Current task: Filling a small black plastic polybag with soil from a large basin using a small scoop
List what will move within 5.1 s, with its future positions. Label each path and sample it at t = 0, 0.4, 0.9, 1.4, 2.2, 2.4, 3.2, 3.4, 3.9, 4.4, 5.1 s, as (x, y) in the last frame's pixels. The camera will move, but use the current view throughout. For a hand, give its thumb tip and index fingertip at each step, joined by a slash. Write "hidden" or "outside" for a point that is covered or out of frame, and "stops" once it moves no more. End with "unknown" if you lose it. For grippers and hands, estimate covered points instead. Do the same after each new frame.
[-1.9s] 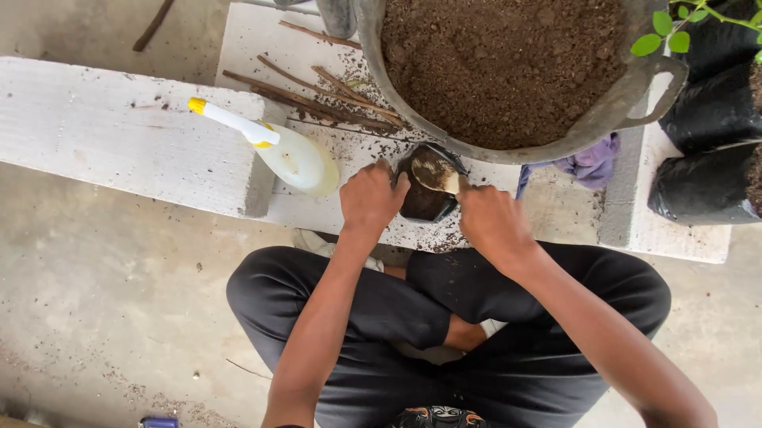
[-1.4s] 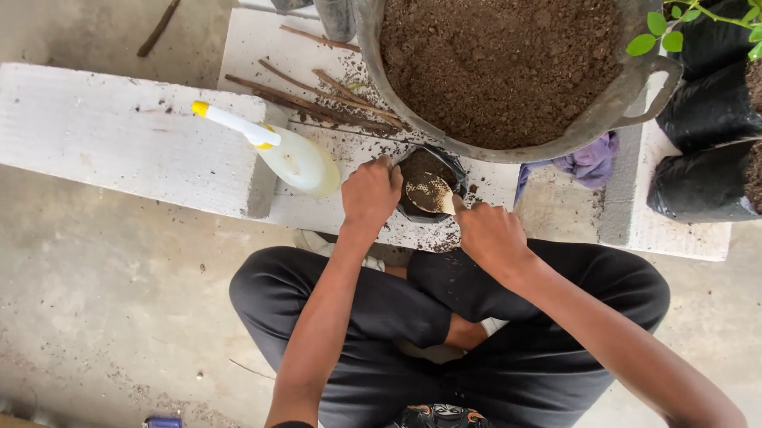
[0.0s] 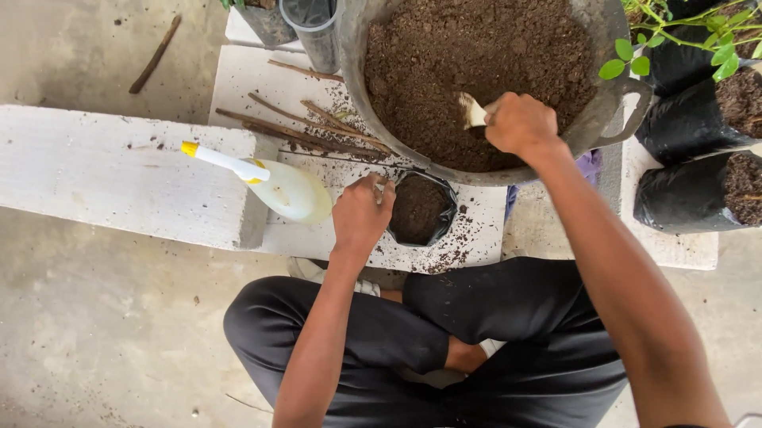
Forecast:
cream plastic scoop: (475, 114) (497, 112) (488, 177) (449, 208) (438, 219) (430, 211) (440, 223) (434, 213) (502, 154) (502, 125) (502, 125)
long brown stem cutting: (295, 133) (295, 133) (295, 133) (295, 133) (295, 133) (295, 133) (295, 133) (295, 133) (295, 133) (295, 133) (304, 106)
left hand: (385, 186)/(380, 185) (385, 189)/(381, 188) (398, 220)/(371, 225) (398, 227)/(383, 247) (397, 223)/(384, 240) (396, 223)/(385, 237) (393, 202)/(381, 206) (395, 208)/(380, 209) (380, 190)/(370, 189) (374, 193)/(368, 196) (369, 202)/(370, 205)
right hand: (498, 119)/(504, 131) (523, 116)/(517, 110) (520, 190)/(507, 171) (490, 220)/(466, 213) (462, 228)/(463, 228) (454, 220)/(454, 221) (461, 224)/(455, 224) (457, 218)/(456, 220) (532, 182)/(516, 157) (393, 135)/(370, 122) (370, 151)/(376, 149)

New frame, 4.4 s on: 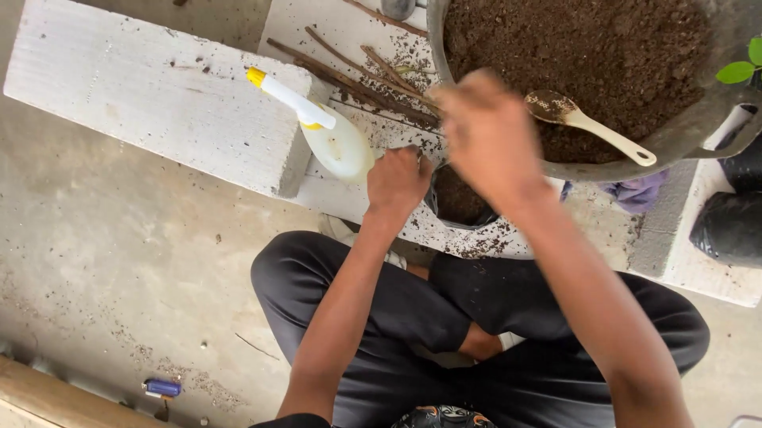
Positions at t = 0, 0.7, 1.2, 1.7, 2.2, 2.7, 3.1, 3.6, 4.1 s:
short light brown stem cutting: (386, 18) (386, 18) (386, 18) (386, 18) (386, 18) (386, 18) (356, 3) (511, 105) (514, 183)
long brown stem cutting: (345, 80) (357, 57) (349, 78) stops
thin curved stem cutting: (351, 64) (351, 64) (351, 64) (358, 50) (343, 65) stops
thick brown stem cutting: (398, 78) (398, 78) (398, 78) (387, 63) (392, 56) (396, 89) stops
left hand: (421, 164)/(412, 167) (415, 173)/(413, 177) (422, 166)/(416, 170) (423, 163)/(418, 170) (428, 161)/(419, 167) (426, 162)/(416, 166) (433, 167)/(423, 170) (426, 182)/(422, 180) (442, 176)/(456, 164)
right hand: (470, 103)/(447, 84) (418, 119)/(424, 118) (419, 94)/(419, 78) (414, 96)/(403, 67) (408, 106)/(399, 90) (411, 61)/(408, 17) (389, 45)/(388, 33) (451, 137)/(453, 131) (472, 189)/(477, 183)

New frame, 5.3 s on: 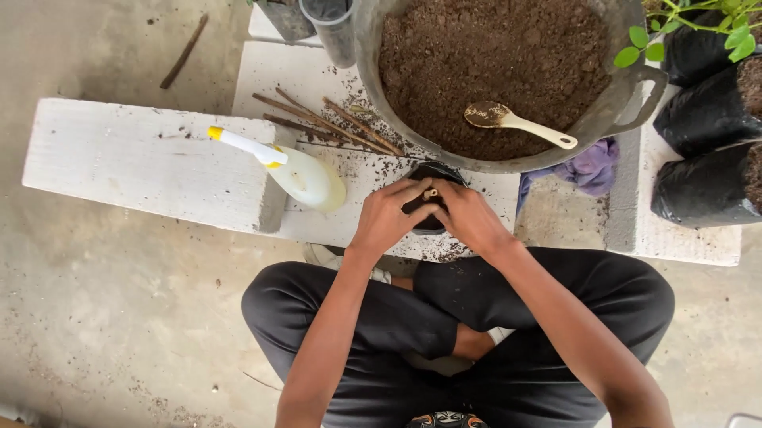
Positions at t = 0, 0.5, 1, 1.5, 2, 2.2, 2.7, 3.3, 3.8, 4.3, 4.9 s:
cream plastic scoop: (513, 120) (513, 120) (513, 120) (513, 120) (502, 104) (472, 110) (483, 109) (518, 192) (464, 182) (460, 207) (461, 203)
left hand: (434, 199)/(429, 182) (411, 185)/(412, 163) (409, 201)/(394, 170) (405, 190)/(408, 159) (398, 175)/(410, 155) (400, 175)/(412, 157) (399, 176)/(411, 156) (402, 178)/(415, 161) (404, 183)/(416, 164) (437, 195)/(440, 187) (440, 194)/(443, 191)
right hand: (437, 198)/(432, 185) (463, 198)/(479, 178) (461, 208)/(481, 177) (498, 160)/(492, 146) (516, 120)/(514, 109) (497, 117)/(490, 114) (508, 121)/(502, 107) (559, 199)/(545, 182) (503, 206)/(496, 187) (487, 230)/(475, 211) (489, 220)/(482, 212)

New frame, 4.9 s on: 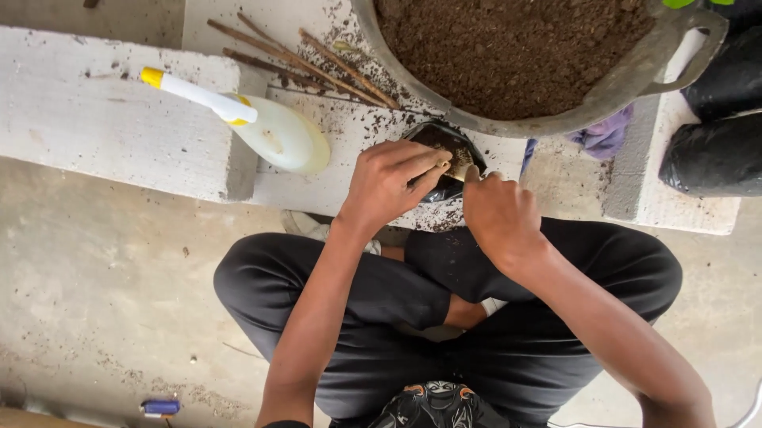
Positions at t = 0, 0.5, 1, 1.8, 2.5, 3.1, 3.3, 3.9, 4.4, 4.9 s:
cream plastic scoop: (463, 170) (454, 156) (462, 177) (455, 184) (467, 169) (457, 157) (464, 157) (441, 157) (471, 179) (466, 200)
short light brown stem cutting: (442, 164) (438, 164) (438, 168) (441, 167) (447, 170) (428, 175) stops
small black polybag: (444, 162) (444, 162) (444, 162) (444, 162) (444, 162) (430, 162) (433, 164) (428, 163) (437, 159) (436, 164)
left hand: (443, 164)/(446, 159) (441, 165)/(445, 160) (436, 166)/(441, 161) (444, 167)/(448, 161) (446, 169)/(450, 162) (409, 145)/(396, 124) (399, 152)/(397, 142) (393, 147)/(397, 145) (407, 140)/(395, 127) (420, 179)/(431, 155)
right hand: (495, 191)/(485, 180) (476, 181)/(470, 173) (483, 198)/(482, 202) (486, 191)/(492, 199) (499, 180)/(500, 186) (486, 173)/(479, 163) (494, 170)/(494, 174) (470, 172)/(457, 174) (501, 201)/(485, 198) (485, 213)/(479, 218)

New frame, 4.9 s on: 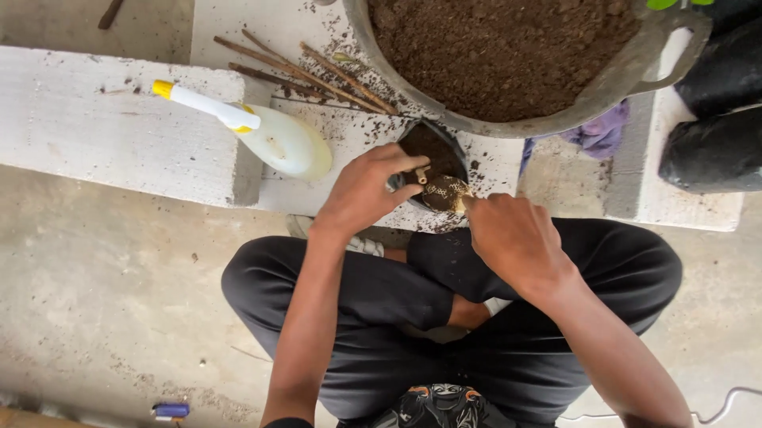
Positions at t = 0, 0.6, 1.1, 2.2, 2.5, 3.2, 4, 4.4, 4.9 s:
cream plastic scoop: (460, 200) (450, 201) (463, 231) (454, 191) (454, 180) outside (449, 30) (477, 36) (488, 67)
short light brown stem cutting: (421, 176) (440, 175) (409, 174) (409, 174) (409, 174) (409, 174) (409, 174) (409, 174) (397, 173)
small black polybag: (430, 165) (430, 165) (423, 164) (422, 167) (423, 167) (414, 168) stops
left hand: (414, 180)/(424, 157) (433, 178)/(440, 163) (393, 155)/(384, 133) (385, 165)/(386, 141) (387, 164)/(388, 140) (400, 122)/(387, 84) (399, 115)/(392, 87) (384, 127)/(371, 84) (378, 159)/(366, 142)
right hand: (478, 212)/(473, 218) (471, 210)/(476, 214) (477, 247)/(474, 232) (470, 218)/(465, 211) (477, 211)/(462, 191) outside (468, 34)/(465, 19) (499, 45)/(489, 35) (502, 87)/(502, 60)

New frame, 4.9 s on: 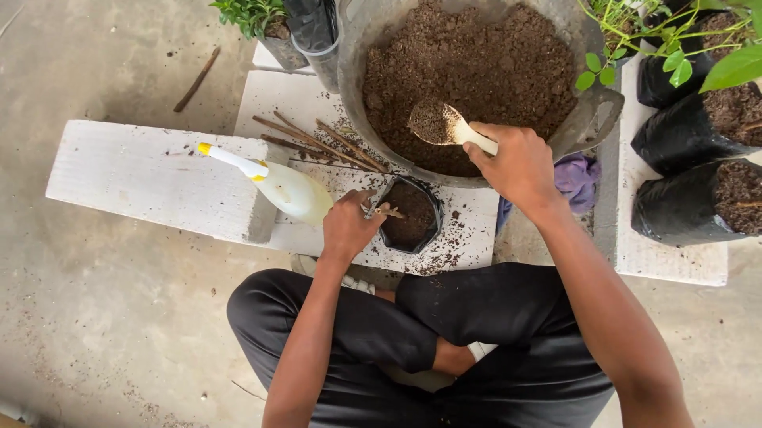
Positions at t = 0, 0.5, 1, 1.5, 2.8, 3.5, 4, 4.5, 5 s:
cream plastic scoop: (461, 131) (454, 148) (453, 197) (458, 203) (436, 205) (437, 212) (431, 197) (430, 205) (438, 207)
short light brown stem cutting: (389, 212) (392, 209) (396, 210) (394, 206) (410, 204) stops
left hand: (382, 204)/(373, 192) (389, 200)/(380, 196) (380, 200)/(383, 191) (392, 216)/(394, 201) (406, 207)/(409, 200) stops
right hand: (472, 145)/(473, 126) (473, 159)/(467, 137) (472, 209)/(469, 186) (476, 216)/(482, 196) (461, 222)/(454, 207) (462, 227)/(462, 229) (456, 212)/(452, 204) (456, 217)/(455, 215) (459, 223)/(461, 232)

